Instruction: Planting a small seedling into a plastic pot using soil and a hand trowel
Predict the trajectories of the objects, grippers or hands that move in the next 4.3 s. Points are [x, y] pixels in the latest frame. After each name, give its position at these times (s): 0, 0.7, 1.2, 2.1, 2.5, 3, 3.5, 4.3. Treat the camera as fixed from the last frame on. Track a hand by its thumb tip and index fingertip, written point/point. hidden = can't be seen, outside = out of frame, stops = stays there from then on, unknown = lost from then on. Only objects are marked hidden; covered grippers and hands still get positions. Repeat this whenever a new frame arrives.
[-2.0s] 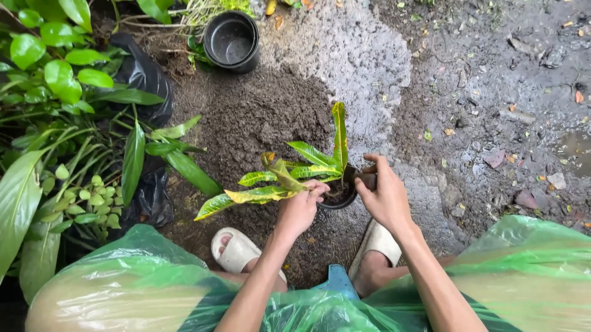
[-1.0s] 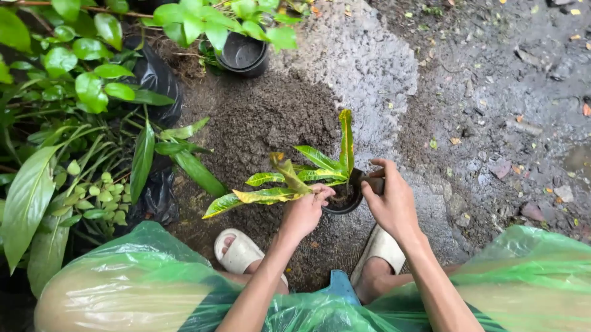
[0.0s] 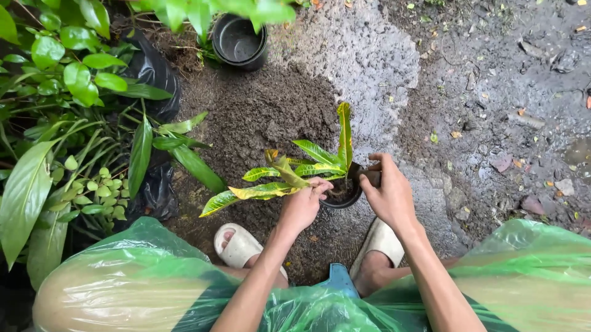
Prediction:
right hand: [364, 179]/[372, 161] [364, 180]/[371, 162] [363, 181]/[371, 160] [349, 183]/[363, 162] [347, 185]/[359, 169] [355, 181]/[367, 163] [357, 174]/[369, 162] [356, 173]/[366, 163]

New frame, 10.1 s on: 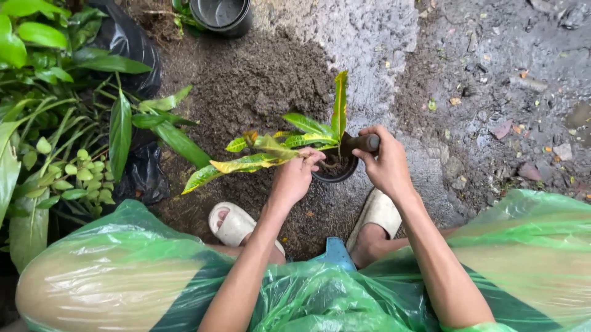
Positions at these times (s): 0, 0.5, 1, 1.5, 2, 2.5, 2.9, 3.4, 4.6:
right hand: [354, 151]/[360, 134] [354, 149]/[365, 132] [350, 153]/[359, 135] [349, 154]/[356, 138] [345, 155]/[354, 140] [347, 154]/[357, 140] [348, 155]/[359, 143] [345, 158]/[355, 143] [345, 160]/[353, 141]

